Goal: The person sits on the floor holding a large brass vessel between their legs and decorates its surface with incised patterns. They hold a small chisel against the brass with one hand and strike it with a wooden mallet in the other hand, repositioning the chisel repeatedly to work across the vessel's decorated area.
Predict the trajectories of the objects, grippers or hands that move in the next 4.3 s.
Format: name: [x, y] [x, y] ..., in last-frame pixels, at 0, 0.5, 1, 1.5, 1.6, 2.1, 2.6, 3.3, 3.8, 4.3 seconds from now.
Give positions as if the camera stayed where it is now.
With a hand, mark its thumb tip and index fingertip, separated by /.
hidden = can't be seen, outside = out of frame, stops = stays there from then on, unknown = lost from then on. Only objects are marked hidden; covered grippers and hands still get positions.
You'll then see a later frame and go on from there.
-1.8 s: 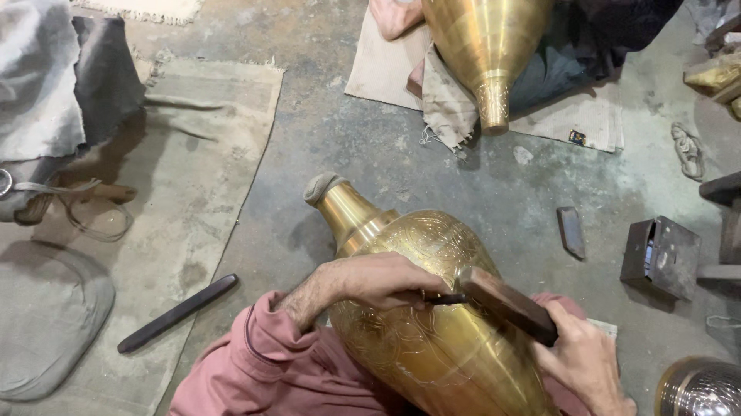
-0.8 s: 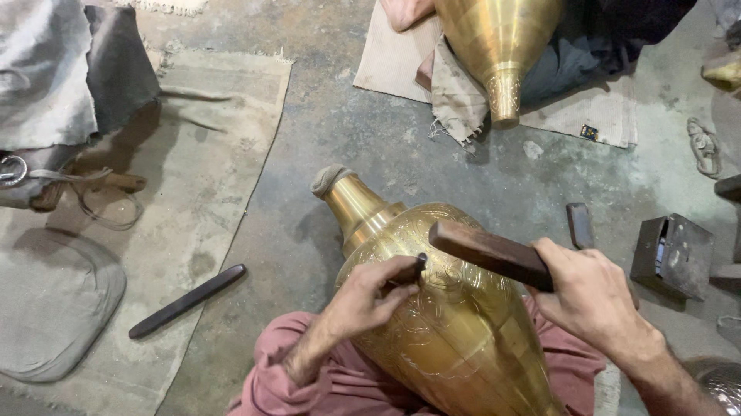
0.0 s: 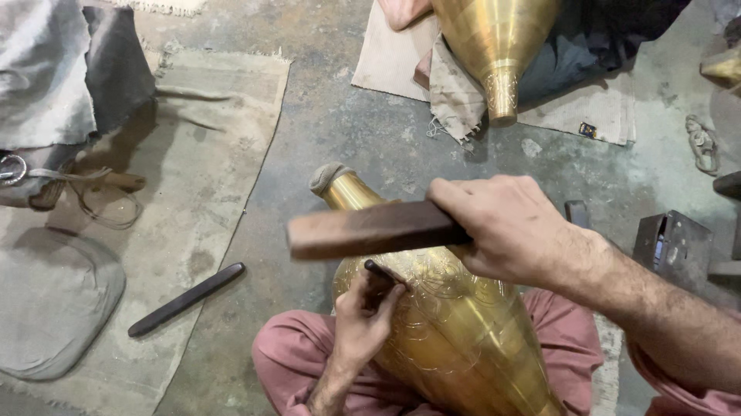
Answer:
small dark metal chisel: [381, 273] [424, 267] [440, 285] [447, 292] [441, 289] [447, 297] [431, 277] [388, 277] [417, 267] [427, 276]
flat wooden mallet: [399, 228] [496, 241] [524, 286] [522, 300] [512, 302] [577, 299] [516, 275] [453, 222] [496, 248] [529, 259]
left hand: [397, 291]/[391, 280] [411, 288]/[424, 260] [404, 299]/[447, 276] [412, 305]/[447, 286] [414, 299]/[446, 287] [412, 303]/[449, 291] [410, 295]/[440, 269] [392, 297]/[392, 271] [409, 291]/[421, 260] [409, 297]/[429, 271]
right hand: [447, 229]/[441, 211] [534, 261]/[523, 230] [535, 300]/[547, 282] [539, 331]/[542, 296] [535, 335]/[540, 300] [531, 303]/[541, 292] [533, 297]/[541, 267] [495, 245]/[491, 219] [520, 262]/[522, 246] [526, 280]/[529, 240]

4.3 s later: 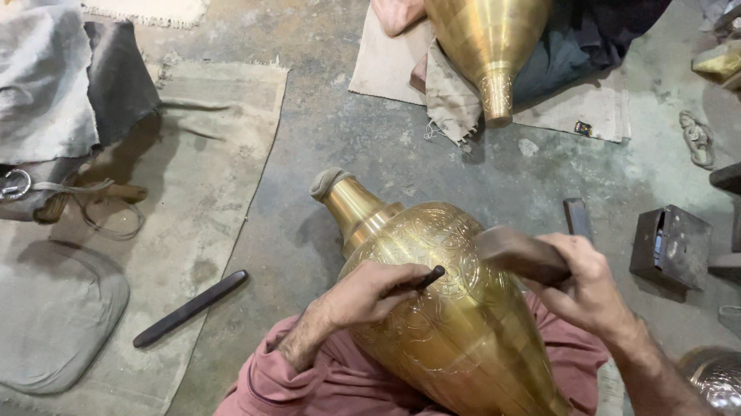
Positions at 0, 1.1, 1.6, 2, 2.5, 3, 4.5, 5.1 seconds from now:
small dark metal chisel: [430, 277] [397, 257] [392, 254] [308, 298] [266, 346] [387, 264] [460, 278] [447, 269]
flat wooden mallet: [530, 258] [607, 323] [573, 298] [579, 299] [535, 290] [562, 273] [566, 281] [528, 258]
left hand: [412, 299]/[431, 272] [398, 282]/[404, 250] [395, 281]/[397, 252] [326, 317]/[316, 296] [288, 351]/[272, 336] [402, 283]/[393, 262] [429, 291]/[466, 267] [433, 290]/[451, 257]
right hand: [528, 278]/[529, 239] [555, 315]/[573, 305] [538, 316]/[544, 310] [549, 324]/[561, 319] [527, 321]/[545, 308] [538, 297]/[543, 292] [556, 294]/[578, 251] [549, 279]/[546, 234]

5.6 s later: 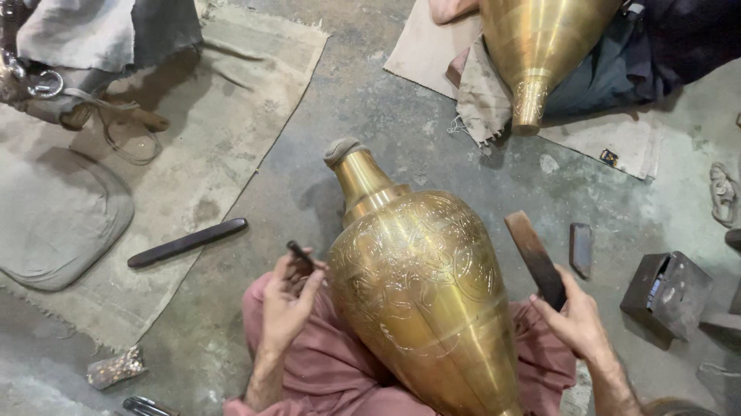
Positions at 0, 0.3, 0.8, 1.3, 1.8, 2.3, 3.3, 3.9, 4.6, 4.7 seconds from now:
small dark metal chisel: [302, 257] [248, 300] [314, 272] [350, 258] [369, 256] [372, 287] hidden [423, 258] [384, 279] [381, 283]
flat wooden mallet: [540, 266] [518, 306] [512, 305] [515, 306] [570, 285] [511, 226] [382, 247] [487, 228] [389, 240] [446, 223]
left hand: [318, 273]/[311, 252] [269, 310]/[251, 293] [331, 293]/[323, 270] [367, 281]/[359, 263] [385, 273]/[377, 257] [398, 285]/[383, 278] [403, 285]/[384, 271] [416, 276]/[425, 256] [403, 281]/[396, 269] [403, 285]/[395, 273]
right hand: [530, 295]/[551, 259] [499, 320]/[499, 303] [491, 313]/[496, 288] [491, 314]/[505, 288] [547, 288]/[557, 267] [533, 238]/[465, 206] [391, 282]/[319, 262] [515, 255]/[498, 200] [438, 236]/[362, 220] [437, 253]/[370, 230]

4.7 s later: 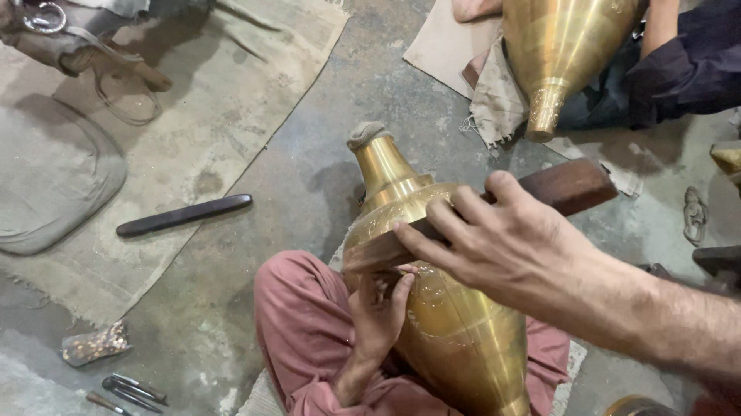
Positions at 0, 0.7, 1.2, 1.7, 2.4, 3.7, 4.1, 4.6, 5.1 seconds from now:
small dark metal chisel: [388, 273] [391, 267] [393, 264] [379, 264] [400, 254] [442, 244] [443, 239] [405, 239] [414, 238]
flat wooden mallet: [475, 217] [457, 229] [460, 215] [437, 215] [500, 221] [503, 240] [532, 216] [527, 190] [458, 222]
left hand: [410, 277]/[402, 264] [402, 278]/[388, 262] [410, 269]/[401, 254] [400, 271]/[391, 260] [405, 268]/[406, 254] [431, 265]/[445, 234] [430, 263]/[444, 233] [414, 258]/[408, 238] [407, 267]/[398, 251]
right hand: [461, 247]/[396, 218] [447, 256]/[386, 232] [489, 230]/[431, 186] [479, 223]/[418, 183] [518, 230]/[464, 192] [510, 261]/[523, 246] [516, 251]/[528, 219] [510, 220]/[528, 201] [442, 233]/[449, 214]

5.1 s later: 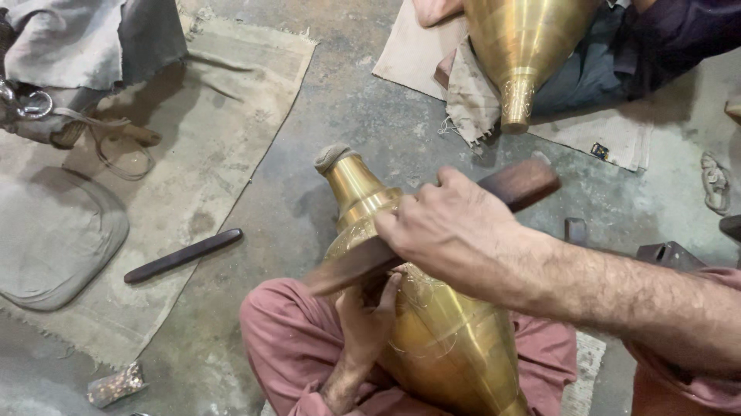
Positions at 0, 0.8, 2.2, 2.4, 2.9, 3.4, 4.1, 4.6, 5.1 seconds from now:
small dark metal chisel: [400, 248] [414, 244] [435, 258] [412, 247] [413, 249] [396, 262] [320, 274] [354, 271] [408, 242]
flat wooden mallet: [428, 229] [516, 204] [507, 241] [491, 258] [484, 223] [481, 217] [453, 259] [548, 316] [493, 267]
left hand: [396, 278]/[386, 264] [408, 267]/[418, 243] [421, 276]/[435, 256] [410, 273]/[417, 246] [409, 272]/[411, 252] [397, 276]/[394, 258] [344, 284]/[330, 265] [371, 289]/[367, 268] [407, 268]/[408, 234]
right hand: [414, 242]/[418, 222] [498, 238]/[506, 211] [503, 267]/[514, 247] [508, 272]/[509, 250] [504, 232]/[497, 217] [496, 219]/[486, 206] [488, 271]/[472, 232] [510, 335]/[519, 330] [513, 303]/[519, 276]

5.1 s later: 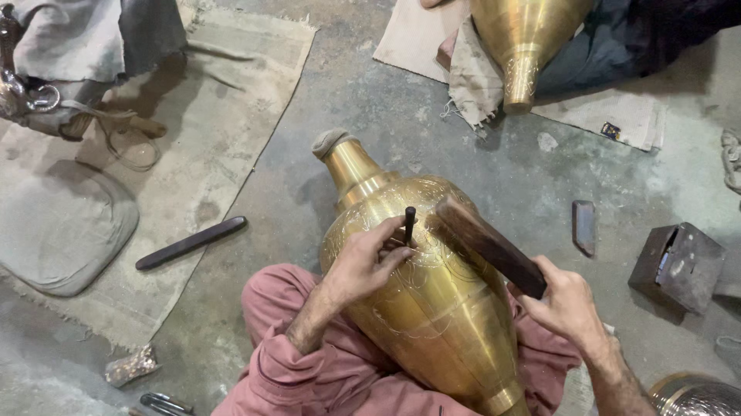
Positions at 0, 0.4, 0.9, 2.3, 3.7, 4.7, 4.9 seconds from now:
small dark metal chisel: [409, 226] [417, 233] [430, 246] [401, 235] [390, 243] [387, 253] [389, 252]
flat wooden mallet: [498, 252] [498, 216] [501, 245] [445, 198] [387, 202] [382, 219] [393, 219]
left hand: [408, 253]/[409, 219] [406, 257]/[418, 225] [403, 259]/[441, 234] [399, 258]/[399, 231] [399, 262]/[391, 238] [401, 268]/[393, 254] [401, 269]/[392, 250]
right hand: [518, 288]/[525, 261] [521, 248]/[536, 228] [528, 264]/[540, 251] [497, 214]/[498, 193] [472, 217]/[453, 186] [470, 227]/[448, 200] [482, 233]/[459, 202]

